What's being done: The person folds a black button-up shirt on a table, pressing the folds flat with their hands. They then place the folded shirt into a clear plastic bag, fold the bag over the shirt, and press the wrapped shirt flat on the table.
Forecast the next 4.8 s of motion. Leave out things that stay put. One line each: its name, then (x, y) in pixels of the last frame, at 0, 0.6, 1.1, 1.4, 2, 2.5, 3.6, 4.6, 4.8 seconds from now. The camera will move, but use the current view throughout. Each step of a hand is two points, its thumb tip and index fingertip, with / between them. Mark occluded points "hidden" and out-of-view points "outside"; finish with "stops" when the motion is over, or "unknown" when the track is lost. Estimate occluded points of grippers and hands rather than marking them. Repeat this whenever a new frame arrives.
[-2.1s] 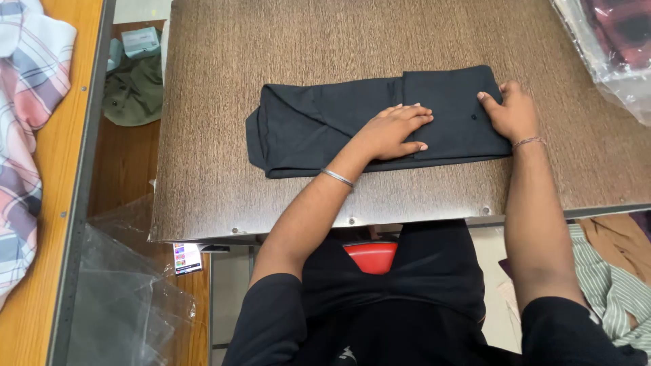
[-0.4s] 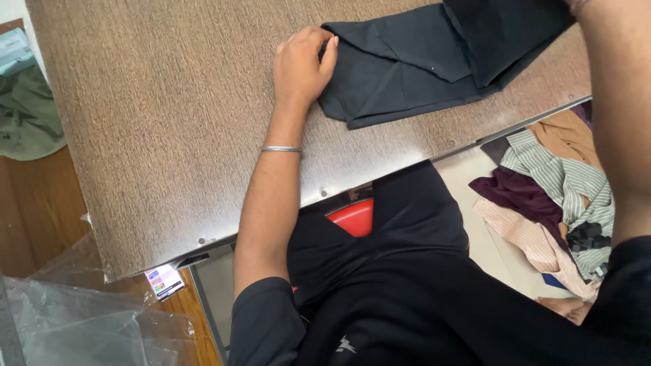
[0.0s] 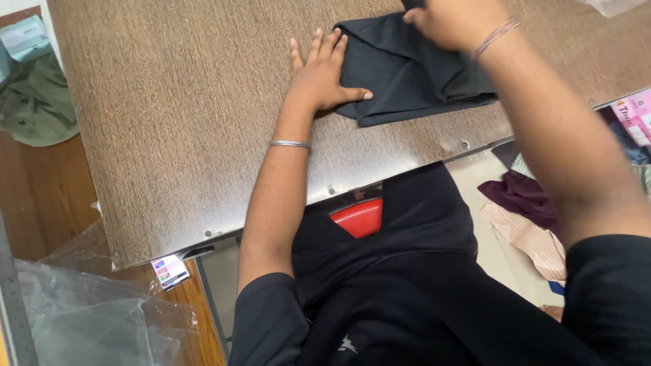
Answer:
black button-up shirt: (422, 66) (420, 56) (415, 59) (415, 61) (406, 64) (405, 68) (410, 74) (405, 80) (404, 81)
left hand: (368, 101)/(340, 36) (367, 99)/(339, 33) (358, 97)/(340, 42) (364, 101)/(341, 38) (317, 45)/(309, 23) (330, 48)/(338, 35) (360, 76)/(339, 40) (371, 102)/(338, 46) (370, 102)/(338, 46)
right hand: (409, 15)/(422, 9) (370, 54)/(379, 24) (353, 70)/(356, 48) (351, 58)/(356, 36) (356, 60)/(351, 41) (347, 94)/(344, 66) (365, 84)/(367, 61) (406, 53)/(424, 17) (406, 52)/(422, 15)

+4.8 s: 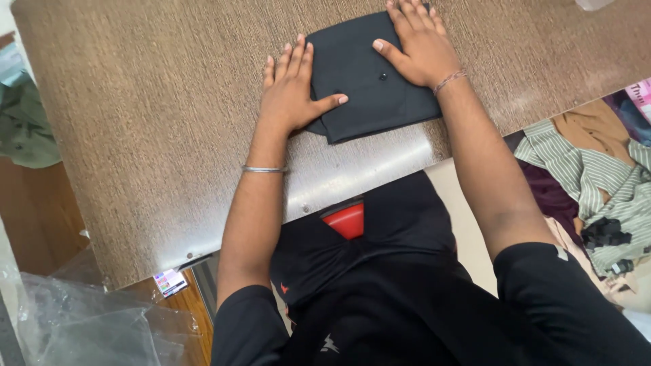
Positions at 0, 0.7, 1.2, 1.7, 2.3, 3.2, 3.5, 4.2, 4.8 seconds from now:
black button-up shirt: (378, 75) (376, 76) (371, 80) (372, 79) (368, 76) (317, 46) stops
left hand: (343, 102)/(305, 44) (344, 105)/(305, 46) (386, 132)/(369, 58) (373, 150)/(360, 62) (367, 151)/(359, 61) (336, 78)/(320, 28) (352, 84)/(328, 21) (345, 86)/(316, 29) (348, 90)/(319, 31)
right hand: (377, 44)/(392, 0) (389, 81)/(403, 35) (387, 86)/(403, 35) (380, 101)/(391, 40) (377, 108)/(381, 49) (330, 67)/(328, 12) (336, 56)/(341, 2) (347, 38)/outside (330, 48)/outside

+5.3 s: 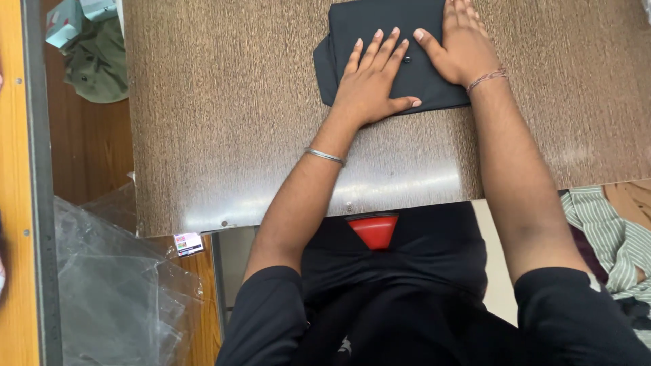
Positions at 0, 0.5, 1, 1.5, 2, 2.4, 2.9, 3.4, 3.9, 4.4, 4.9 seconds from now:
black button-up shirt: (397, 56) (398, 57) (395, 58) (398, 57) (406, 60) (409, 56) (409, 57) (408, 59) stops
left hand: (417, 106)/(403, 40) (417, 108)/(404, 42) (413, 109)/(402, 42) (414, 107)/(399, 41) (400, 72)/(393, 36) (388, 49)/(365, 9) (385, 53)/(362, 17) (385, 56)/(361, 21) (304, 33)/(295, 46) (326, 41)/(305, 56) (332, 47)/(305, 63)
right hand: (417, 34)/outside (415, 30)/outside (414, 28)/outside (424, 25)/outside (404, 44)/(423, 6) (398, 53)/(417, 6) (400, 51)/(417, 9) (421, 39)/outside (483, 16)/outside (482, 16)/(483, 35) (483, 17)/(483, 44)

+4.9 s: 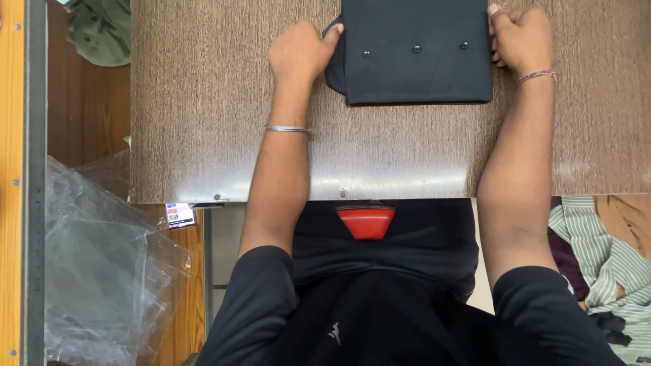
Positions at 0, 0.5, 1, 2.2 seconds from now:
left hand: (338, 25)/(310, 41) (337, 32)/(319, 43) (350, 29)/(324, 2) (353, 37)/(337, 1)
right hand: (494, 7)/(493, 36) (486, 15)/(497, 36) (492, 12)/(498, 41) (474, 41)/(488, 44)

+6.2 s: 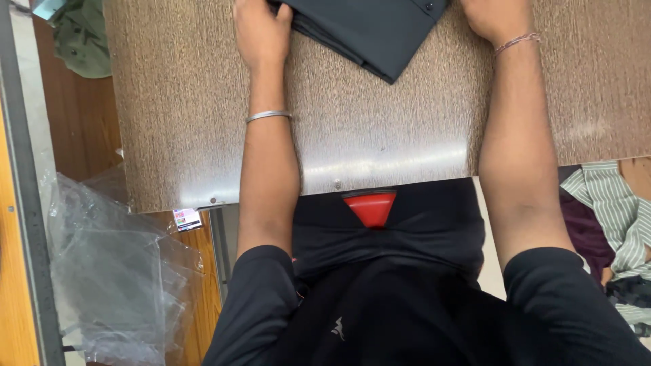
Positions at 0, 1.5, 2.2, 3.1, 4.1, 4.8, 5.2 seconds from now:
black button-up shirt: (371, 18) (366, 48) (361, 46) (359, 43) (356, 41) (357, 32) (355, 29)
left hand: (284, 6)/outside (297, 15)/outside (336, 3)/outside (343, 5)/outside (346, 10)/outside (342, 5)/outside outside
right hand: outside/(464, 4) outside (349, 37)/outside (352, 25)/outside (338, 36)/outside (328, 51)/outside (330, 46)/outside

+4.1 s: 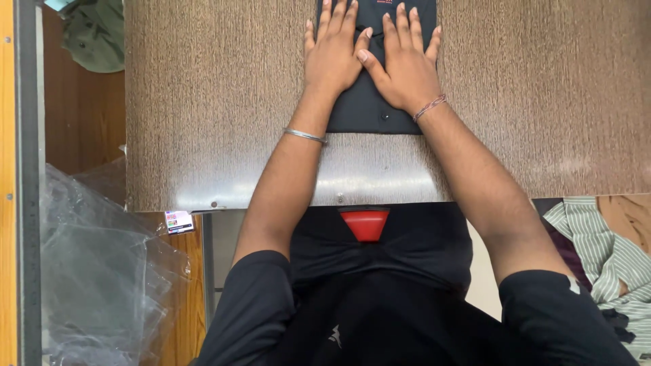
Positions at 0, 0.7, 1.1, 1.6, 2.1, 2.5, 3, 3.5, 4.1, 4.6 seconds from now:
black button-up shirt: (374, 61) (377, 53) (375, 50) (374, 48) (372, 47) (374, 41) (372, 42) (370, 35) (353, 52) (349, 52)
left hand: (369, 32)/(351, 1) (366, 27)/outside (349, 19)/outside (343, 17)/outside (339, 9)/outside (347, 16)/outside (345, 17)/outside (349, 26)/outside (221, 214)/(210, 205) (111, 272)/(92, 290)
right hand: (361, 53)/(390, 13) (350, 65)/(379, 22) (352, 62)/(382, 18) (354, 91)/(387, 37) (354, 90)/(381, 35) (347, 99)/(360, 43) (346, 97)/(351, 49) (349, 91)/(351, 48) (352, 94)/(352, 58) (352, 91)/(352, 55)

